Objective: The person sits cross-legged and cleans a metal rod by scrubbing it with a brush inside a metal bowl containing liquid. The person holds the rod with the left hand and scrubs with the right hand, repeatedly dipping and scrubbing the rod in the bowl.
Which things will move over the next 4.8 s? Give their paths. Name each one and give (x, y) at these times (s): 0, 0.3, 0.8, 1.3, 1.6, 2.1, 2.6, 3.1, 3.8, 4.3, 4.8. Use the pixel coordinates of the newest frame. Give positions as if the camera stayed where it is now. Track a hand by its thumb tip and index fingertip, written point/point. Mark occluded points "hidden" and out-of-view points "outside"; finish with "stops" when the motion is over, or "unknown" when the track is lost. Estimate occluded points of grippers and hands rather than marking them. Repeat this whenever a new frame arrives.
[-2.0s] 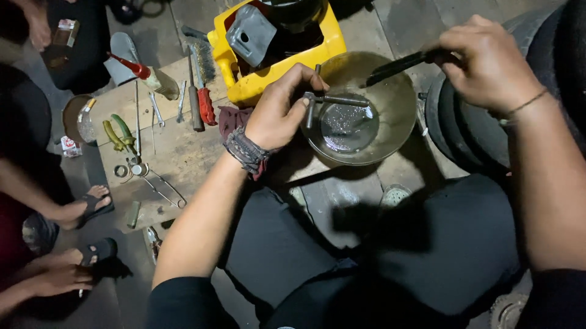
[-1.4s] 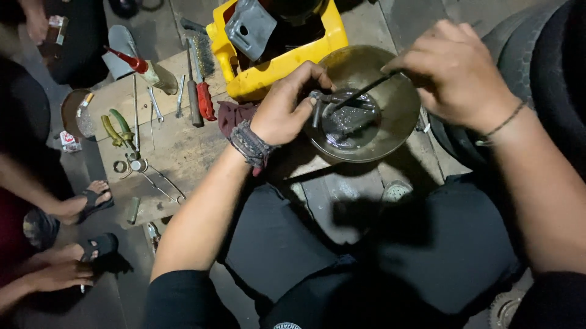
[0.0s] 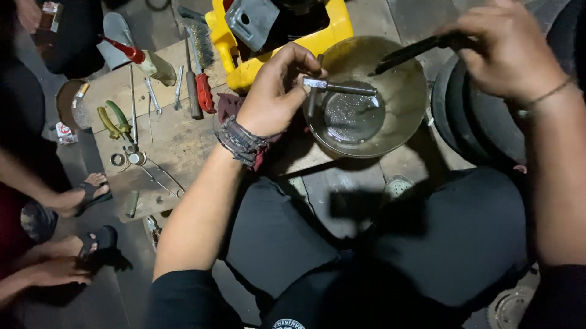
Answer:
T-shaped metal rod: (337, 88) (334, 86) (331, 84) (332, 87) (328, 81) (329, 87) (327, 87) (328, 96) (315, 102) (318, 100) (324, 98)
black long-handled brush: (418, 49) (411, 54) (418, 41) (408, 58) (408, 59) (408, 60) (389, 79) (402, 62) (381, 94) (402, 85) (397, 73)
left hand: (304, 80)/(316, 70) (300, 76)/(308, 66) (294, 76)/(303, 63) (300, 73)/(303, 56) (294, 65)/(295, 52) (299, 69)/(300, 56) (300, 69)/(300, 58) (302, 73)/(300, 63) (297, 75)/(296, 70) (302, 66)/(299, 68) (304, 65)/(302, 66)
right hand: (466, 44)/(438, 33) (452, 50)/(442, 42) (456, 39)/(441, 29) (450, 52)/(431, 45) (448, 61)/(431, 49) (458, 56)/(431, 43) (435, 74)/(404, 63) (449, 60)/(428, 46) (381, 102)/(392, 107) (454, 82)/(422, 64) (444, 74)/(417, 55)

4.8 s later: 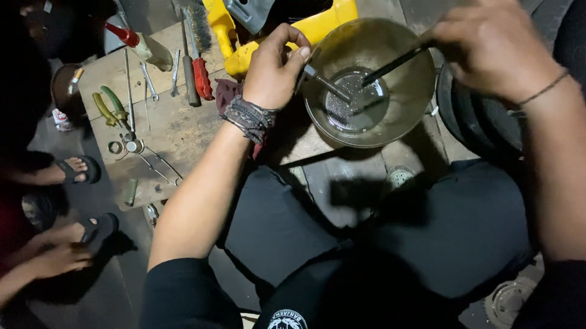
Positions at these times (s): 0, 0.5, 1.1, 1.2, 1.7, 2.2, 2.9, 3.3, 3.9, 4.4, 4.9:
T-shaped metal rod: (326, 83) (328, 86) (342, 88) (345, 93) (345, 89) (344, 89) (326, 78) (337, 84) stops
black long-handled brush: (404, 58) (401, 57) (384, 59) (378, 67) (374, 66) (370, 65) (386, 70) (373, 58) (372, 55) (375, 50) (381, 54)
left hand: (305, 48)/(303, 49) (311, 52)/(308, 52) (326, 53)/(323, 53) (332, 58)/(331, 57) (330, 53)/(329, 55) (325, 53)/(326, 53) (307, 43)/(308, 41) (317, 47)/(322, 45) (319, 48)/(325, 43) stops
right hand: (453, 59)/(426, 38) (452, 57)/(422, 36) (439, 59)/(411, 35) (417, 56)/(393, 46) (415, 66)/(385, 49) (389, 55)/(384, 43) (426, 50)/(402, 46) (433, 54)/(389, 38) (432, 55)/(388, 38) (423, 53)/(395, 35) (442, 47)/(404, 33)

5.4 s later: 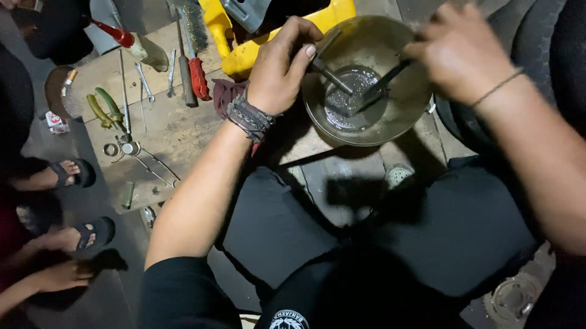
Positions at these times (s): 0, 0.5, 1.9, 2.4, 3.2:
T-shaped metal rod: (330, 74) (333, 75) (338, 76) (340, 81) (343, 82)
black long-handled brush: (396, 71) (377, 87) (389, 58) (396, 51) (378, 55)
left hand: (311, 45)/(317, 38) (317, 50)/(321, 41) (317, 47)/(329, 43) stops
right hand: (425, 60)/(405, 51) (379, 83)/(388, 86) (428, 53)/(406, 38) (437, 43)/(409, 31) (419, 52)/(397, 36)

